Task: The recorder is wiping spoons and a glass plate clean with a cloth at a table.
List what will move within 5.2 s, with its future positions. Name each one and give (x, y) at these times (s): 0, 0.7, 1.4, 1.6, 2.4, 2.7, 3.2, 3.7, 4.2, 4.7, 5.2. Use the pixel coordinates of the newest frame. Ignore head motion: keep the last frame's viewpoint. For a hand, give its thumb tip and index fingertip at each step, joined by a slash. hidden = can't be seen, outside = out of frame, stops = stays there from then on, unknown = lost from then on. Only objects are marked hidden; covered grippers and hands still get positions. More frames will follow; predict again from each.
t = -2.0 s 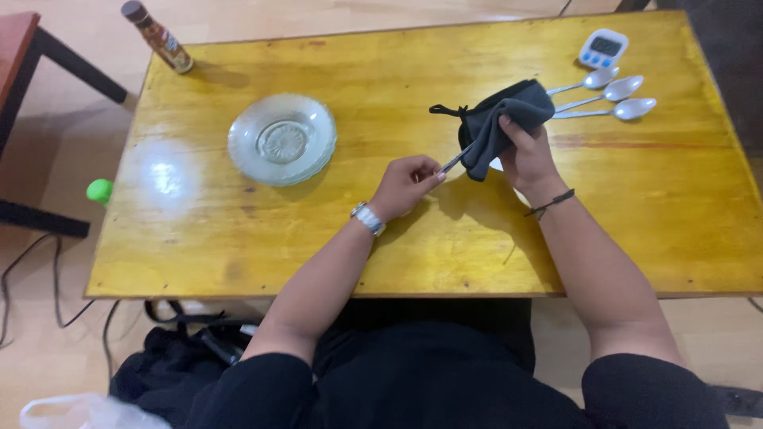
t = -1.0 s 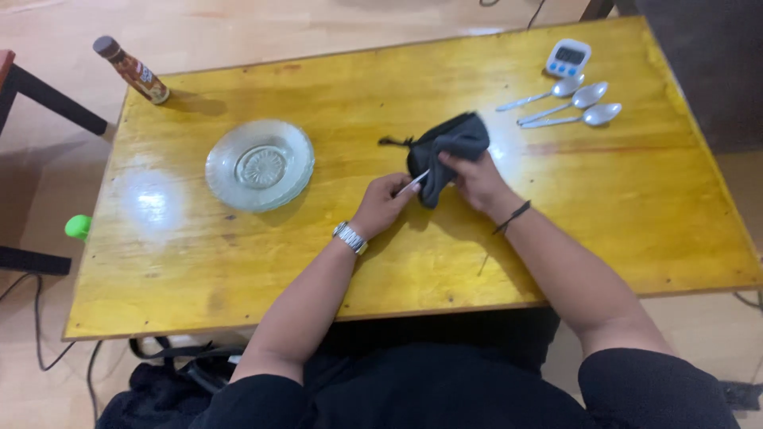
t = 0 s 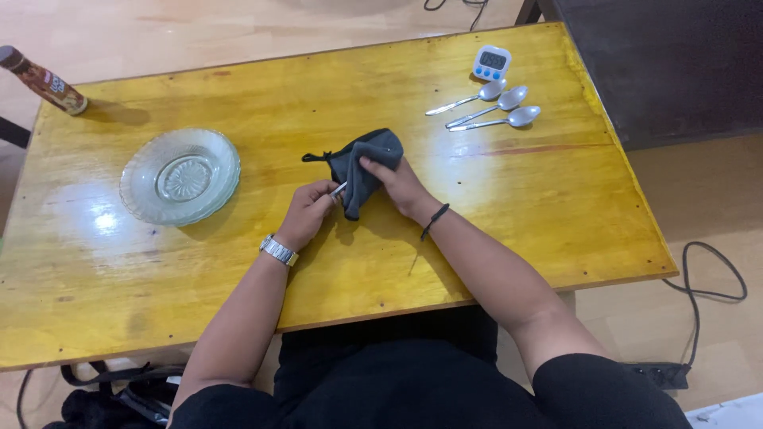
dark gray cloth: (364, 164) (383, 149) (381, 151) (380, 149) (375, 153) (378, 154) (374, 152) (369, 152) (366, 159) (378, 150) (381, 147)
left hand: (335, 200)/(344, 200) (337, 210)/(354, 199) (336, 205)/(352, 189) (337, 205)/(351, 191) (336, 186)/(335, 187) (337, 191)/(336, 190) (326, 193)/(338, 185) (326, 196)/(338, 177) stops
right hand: (358, 162)/(362, 148) (365, 155)/(375, 144) (362, 156)/(371, 148) (359, 156)/(368, 144) (358, 162)/(366, 149) (360, 163)/(369, 148) (356, 163)/(364, 151) (360, 148)/(365, 139) (349, 161)/(359, 144) (366, 146)/(369, 141) (373, 135)/(375, 134)

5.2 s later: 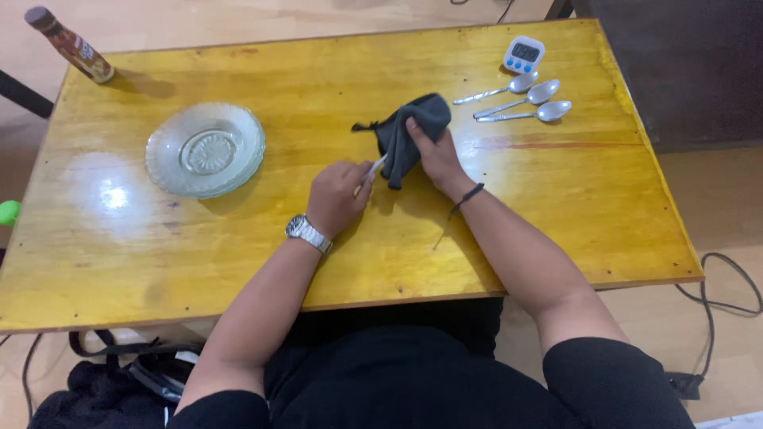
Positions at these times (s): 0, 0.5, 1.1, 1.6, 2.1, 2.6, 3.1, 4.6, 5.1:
dark gray cloth: (411, 133) (400, 142) (402, 142) (399, 145) (398, 145) (399, 142) (392, 146) (415, 136) (405, 142)
left hand: (372, 176)/(370, 164) (374, 173)/(372, 169) (375, 181)/(376, 167) (373, 180)/(373, 171) (371, 179)/(368, 181) (369, 183)/(369, 179) (372, 179)/(370, 182) (369, 176)/(364, 187) (367, 175)/(364, 180)
right hand: (405, 120)/(406, 120) (385, 141)/(388, 135) (392, 138)/(392, 133) (380, 148)/(392, 135) (384, 149)/(390, 144) (385, 145)/(389, 140) (375, 156)/(385, 151) (404, 130)/(413, 126) (386, 150)/(398, 137)

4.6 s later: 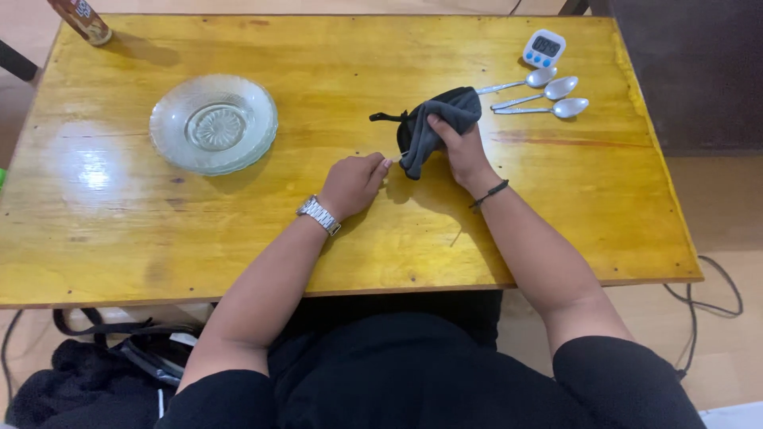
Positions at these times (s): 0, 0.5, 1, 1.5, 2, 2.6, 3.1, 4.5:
dark gray cloth: (436, 124) (426, 129) (429, 125) (431, 125) (427, 126) (426, 125) (427, 125) (422, 134)
right hand: (426, 117)/(435, 114) (407, 137)/(417, 124) (408, 136)/(417, 131) (407, 133)/(419, 130) (406, 135)/(419, 129) (405, 132)/(415, 130) (403, 134)/(417, 128) (400, 147)/(417, 127)

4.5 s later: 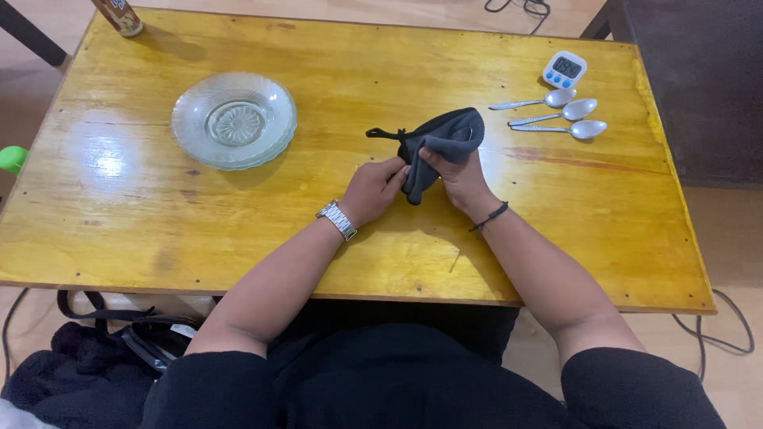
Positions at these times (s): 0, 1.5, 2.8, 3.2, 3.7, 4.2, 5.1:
dark gray cloth: (439, 143) (457, 135) (455, 134) (430, 147) (453, 134) (447, 137) (467, 129)
left hand: (405, 168)/(403, 180) (403, 166)/(394, 181) (401, 166)/(397, 181) (401, 162)/(393, 179) (402, 165)/(400, 167) (407, 166)/(399, 176) (399, 164)/(391, 170)
right hand: (415, 155)/(434, 136) (448, 120)/(451, 128) (445, 121)/(455, 125) (413, 148)/(425, 136) (442, 124)/(451, 123) (447, 124)/(448, 125) (470, 111)/(471, 113)

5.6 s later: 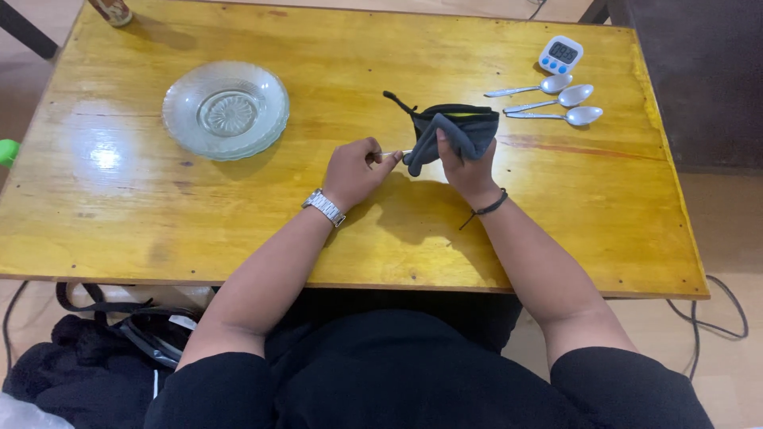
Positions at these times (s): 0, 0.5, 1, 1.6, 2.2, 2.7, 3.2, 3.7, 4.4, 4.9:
metal spoon: (407, 153) (407, 148) (411, 150) (455, 110) (421, 154) (416, 157) (457, 103) (428, 144) (410, 159) (422, 154)
dark gray cloth: (452, 132) (457, 120) (458, 121) (432, 136) (467, 110) (463, 115) (427, 138) (475, 109) (445, 124) (462, 114)
left hand: (395, 157)/(377, 164) (389, 154)/(391, 155) (391, 161)/(394, 163) (396, 159)/(391, 168) (407, 164)/(401, 173) (407, 170)/(399, 175) (401, 163)/(395, 170) (403, 160)/(398, 162) (405, 169)/(404, 160) (406, 169)/(405, 161)
right hand: (440, 131)/(442, 138) (465, 101)/(464, 102) (459, 99)/(463, 105) (419, 136)/(431, 127) (479, 91)/(477, 97) (460, 99)/(465, 102) (412, 138)/(426, 123) (478, 90)/(481, 93) (446, 110)/(452, 114) (470, 95)/(468, 106)

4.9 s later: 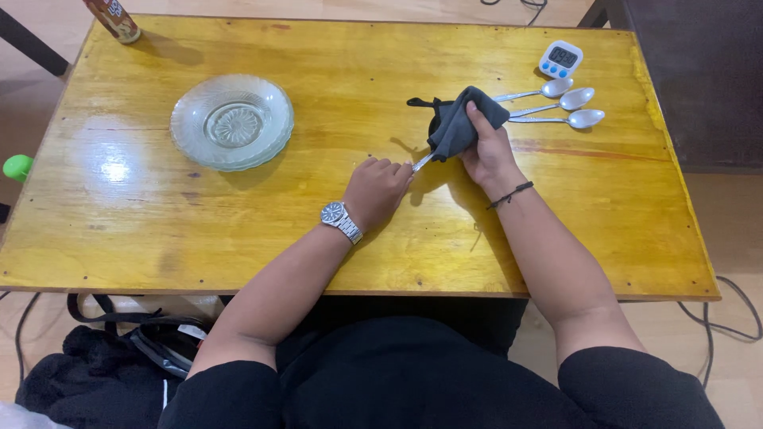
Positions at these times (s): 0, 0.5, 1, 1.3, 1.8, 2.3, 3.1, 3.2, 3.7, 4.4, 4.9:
metal spoon: (424, 161) (426, 161) (430, 159) (430, 158) (432, 157) (434, 154) (422, 146) (419, 147) (415, 155) (410, 163) (407, 165)
dark gray cloth: (464, 120) (468, 118) (472, 117) (473, 117) (474, 116) (475, 116) (479, 110) (474, 112) (455, 128) (452, 128) (449, 131)
left hand: (409, 176)/(408, 168) (408, 178)/(408, 169) (409, 178)/(407, 172) (409, 178)/(406, 172) (410, 178)/(405, 175) (411, 178)/(405, 176) (399, 163)/(404, 166) (396, 161)/(405, 166) (399, 165)/(407, 169) stops
right hand: (471, 102)/(469, 113) (476, 101)/(475, 109) (480, 101)/(479, 108) (480, 101)/(479, 108) (482, 100)/(481, 109) (483, 98)/(483, 107) (485, 96)/(491, 95) (473, 103)/(482, 99) (443, 126)/(457, 113) (471, 106)/(459, 116) (467, 107)/(456, 119)

